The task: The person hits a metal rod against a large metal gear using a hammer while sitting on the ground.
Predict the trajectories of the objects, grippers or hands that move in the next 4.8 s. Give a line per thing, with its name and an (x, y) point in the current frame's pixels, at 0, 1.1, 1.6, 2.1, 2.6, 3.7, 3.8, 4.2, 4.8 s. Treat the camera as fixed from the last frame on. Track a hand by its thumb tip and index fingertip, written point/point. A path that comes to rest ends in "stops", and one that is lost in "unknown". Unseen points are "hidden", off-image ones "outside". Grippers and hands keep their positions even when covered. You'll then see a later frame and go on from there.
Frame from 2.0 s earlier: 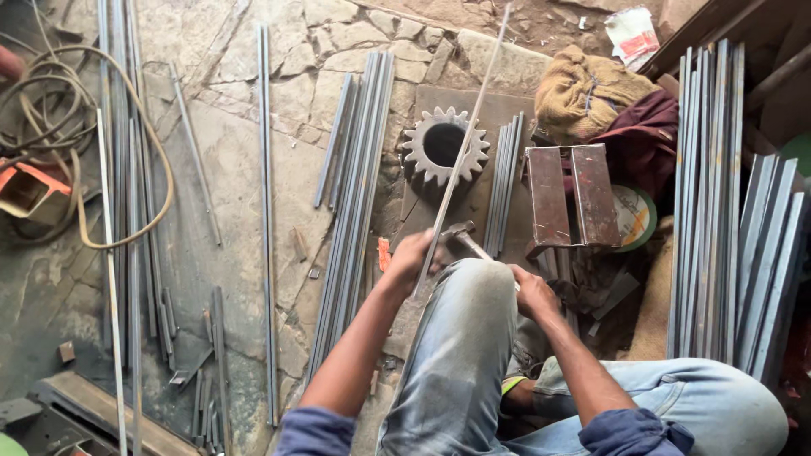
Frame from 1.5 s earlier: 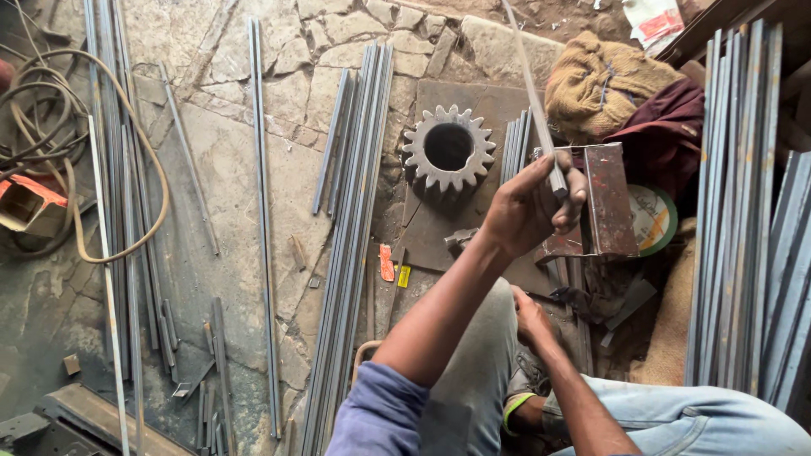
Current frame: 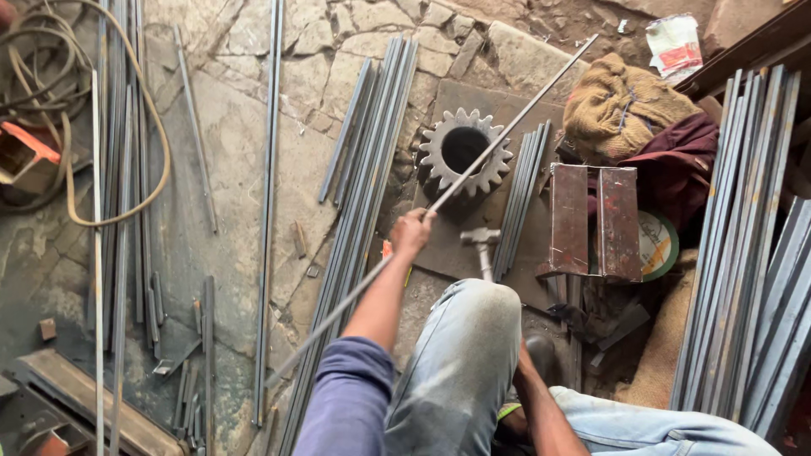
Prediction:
long thin square steel rod: (433, 209) (338, 260) (347, 257) (446, 153) (524, 112) (470, 139) (449, 142) (441, 125) (438, 149)
ball-peen hammer: (485, 260) (564, 93) (503, 200) (501, 201) (496, 175) (497, 201) (498, 200) (517, 134) (502, 110)
left hand: (433, 214)/(427, 215) (319, 283)/(315, 278) (334, 278)/(329, 275) (428, 227)/(431, 236) (533, 163)/(556, 142) (461, 212)/(465, 230) (427, 244)/(426, 260) (360, 266)/(356, 267) (345, 307)/(341, 307)
right hand: (502, 317)/(491, 329) (542, 172)/(528, 169) (510, 238)/(515, 252) (513, 238)/(518, 249) (515, 242)/(518, 252) (510, 238)/(512, 254) (510, 238)/(507, 256) (511, 200)/(501, 198) (506, 175)/(498, 186)

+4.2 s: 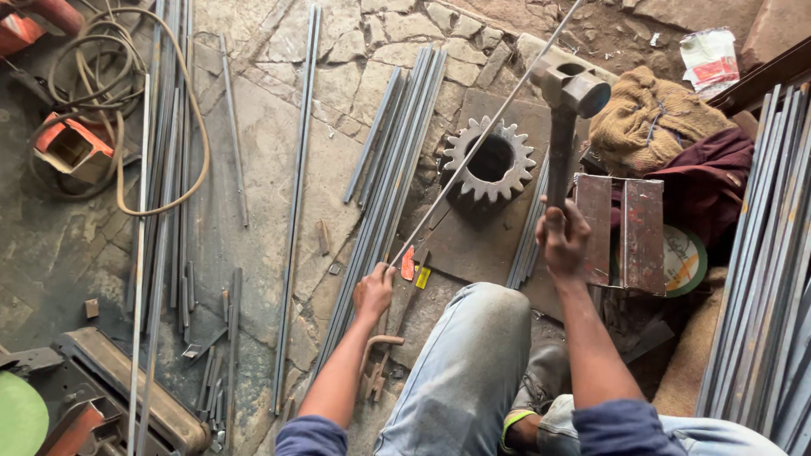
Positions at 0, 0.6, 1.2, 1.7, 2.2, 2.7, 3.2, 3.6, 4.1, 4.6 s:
long thin square steel rod: (484, 134) (479, 158) (485, 189) (572, 146) (497, 162) (529, 146) (431, 257) (405, 287) (427, 268) (472, 254)
ball-peen hammer: (563, 146) (548, 121) (529, 216) (521, 184) (531, 218) (549, 220) (604, 160) (571, 143) (537, 219) (533, 218)
left hand: (393, 266)/(389, 268) (375, 305)/(372, 304) (457, 273)/(458, 292) (579, 165)/(610, 213) (426, 313)/(422, 326) (479, 223)/(475, 221) (402, 295)/(397, 289) (371, 337)/(366, 331) (375, 353)/(373, 347) (468, 280)/(478, 285)
right hand: (552, 212)/(541, 210) (547, 187)/(538, 197) (538, 255)/(545, 270) (545, 260)/(546, 263) (537, 255)/(542, 269) (561, 264)/(545, 279) (584, 222)/(576, 225) (571, 205)/(559, 212) (544, 253)/(551, 267) (544, 254)/(550, 268)

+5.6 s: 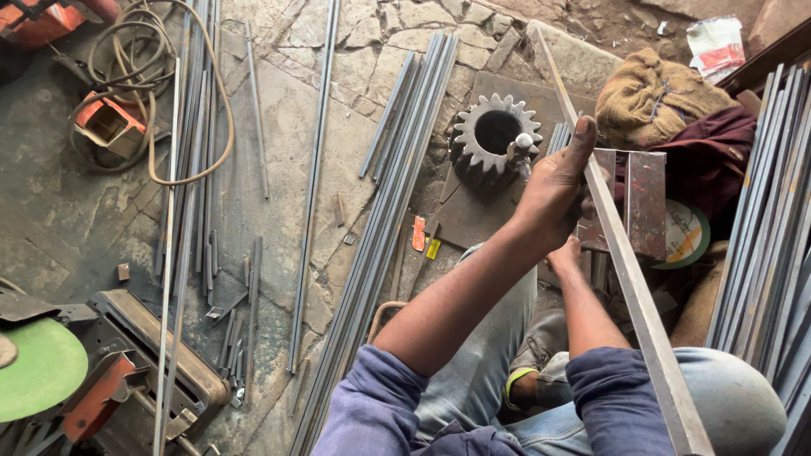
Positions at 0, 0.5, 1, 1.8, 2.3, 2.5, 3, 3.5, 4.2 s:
long thin square steel rod: (589, 165) (465, 180) (397, 270) (406, 259) (436, 155) (385, 101) outside (587, 105) (615, 80)
ball-peen hammer: (525, 165) (544, 189) (596, 116) (535, 149) (527, 193) (539, 195) (531, 192) (534, 208) (527, 164)
left hand: (582, 127)/(595, 173) (453, 215)/(452, 218) (363, 325)/(360, 308) (330, 371)/(336, 346) (392, 285)/(389, 287) (402, 146)/(401, 163) outside (576, 133)/(579, 112) (615, 109)/(657, 92)
right hand: (543, 233)/(551, 241) (553, 218)/(541, 238) (568, 185)/(556, 183) (538, 189)/(534, 200) (537, 229)/(539, 242) (547, 229)/(545, 244) (541, 227)/(543, 234) (537, 229)/(540, 240) (541, 230)/(539, 240)

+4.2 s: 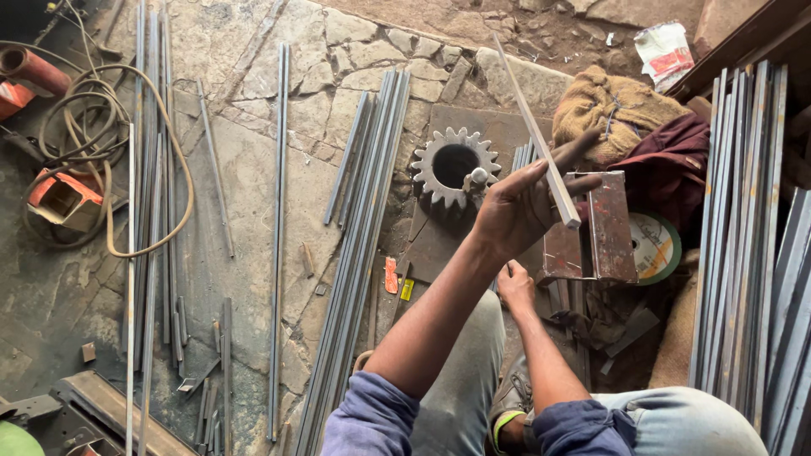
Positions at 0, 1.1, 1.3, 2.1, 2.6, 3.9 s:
long thin square steel rod: (535, 133) (514, 218) (483, 221) (397, 285) (395, 281) (480, 140)
ball-peen hammer: (480, 196) (484, 215) (479, 214) (524, 147) (508, 152) (486, 196)
left hand: (538, 164)/(578, 140) (519, 244)/(549, 269) (480, 261)/(497, 276) (317, 436)/(312, 440) outside (492, 187)/(516, 211)
right hand: (502, 262)/(502, 271) (500, 255)/(504, 267) (497, 257)/(499, 270) (515, 218)/(510, 217) (507, 214)/(504, 222) (508, 264)/(517, 263)

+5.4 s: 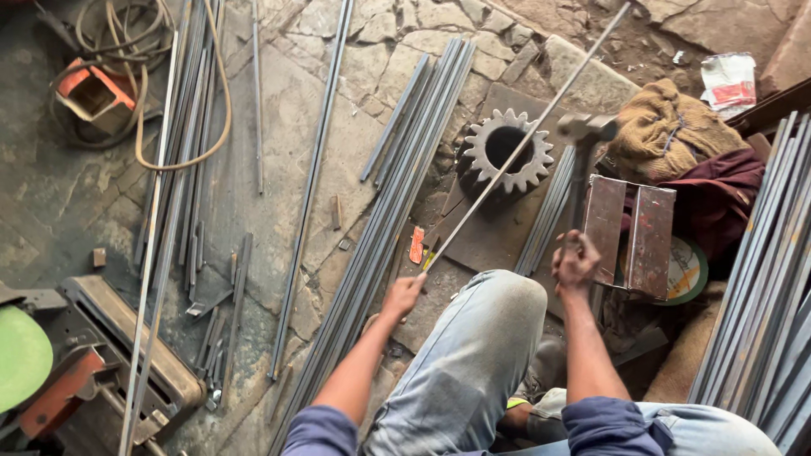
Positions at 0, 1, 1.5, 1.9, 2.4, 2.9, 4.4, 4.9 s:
long thin square steel rod: (504, 167) (536, 257) (545, 253) (464, 219) (447, 258) (460, 265) (645, 294) (505, 185)
ball-peen hammer: (579, 184) (537, 199) (542, 201) (575, 186) (549, 194) (540, 214) (542, 215) (577, 187)
left hand: (425, 275)/(423, 289) (524, 283)/(541, 298) (544, 252)/(557, 283) (379, 329)/(372, 343) (342, 391)/(327, 419) (411, 345)/(407, 364) (645, 335)/(652, 366) (420, 309)/(414, 310)
right hand: (574, 231)/(560, 241) (540, 243)/(540, 261) (550, 247)/(543, 267) (570, 234)/(557, 245) (553, 227)/(554, 240) (544, 245)/(549, 262) (550, 249)/(546, 274) (572, 237)/(557, 254)

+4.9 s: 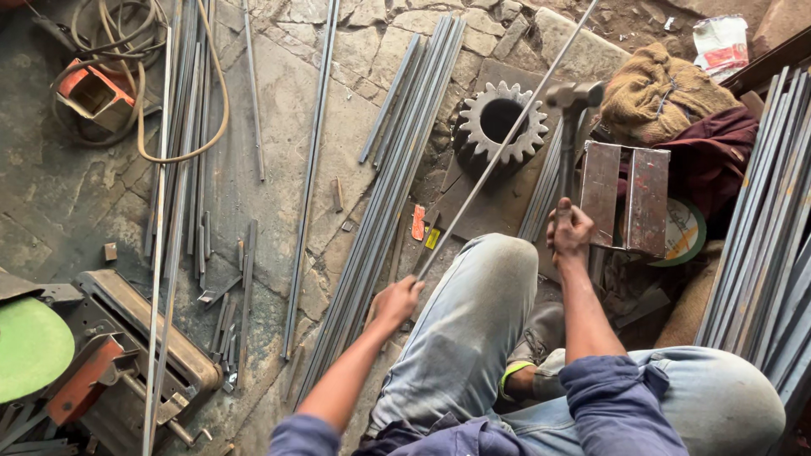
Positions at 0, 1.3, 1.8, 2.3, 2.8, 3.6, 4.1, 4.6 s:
long thin square steel rod: (497, 155) (492, 181) (594, 226) (685, 198) (546, 227) (418, 249) (418, 264) (423, 260)
ball-peen hammer: (568, 149) (539, 186) (543, 179) (545, 178) (542, 155) (600, 107) (605, 81) (566, 148)
left hand: (422, 283)/(417, 285) (405, 304)/(401, 309) (583, 277)/(601, 294) (693, 242)/(696, 280) (545, 207)/(574, 226) (358, 324)/(352, 323) (331, 368)/(325, 365) (326, 385)/(317, 381)
right hand: (565, 199)/(553, 218) (544, 218)/(541, 231) (550, 211)/(537, 228) (553, 213)/(540, 232) (551, 212)/(539, 232) (582, 173)/(570, 174) (594, 147)/(576, 154) (566, 181)/(553, 203)

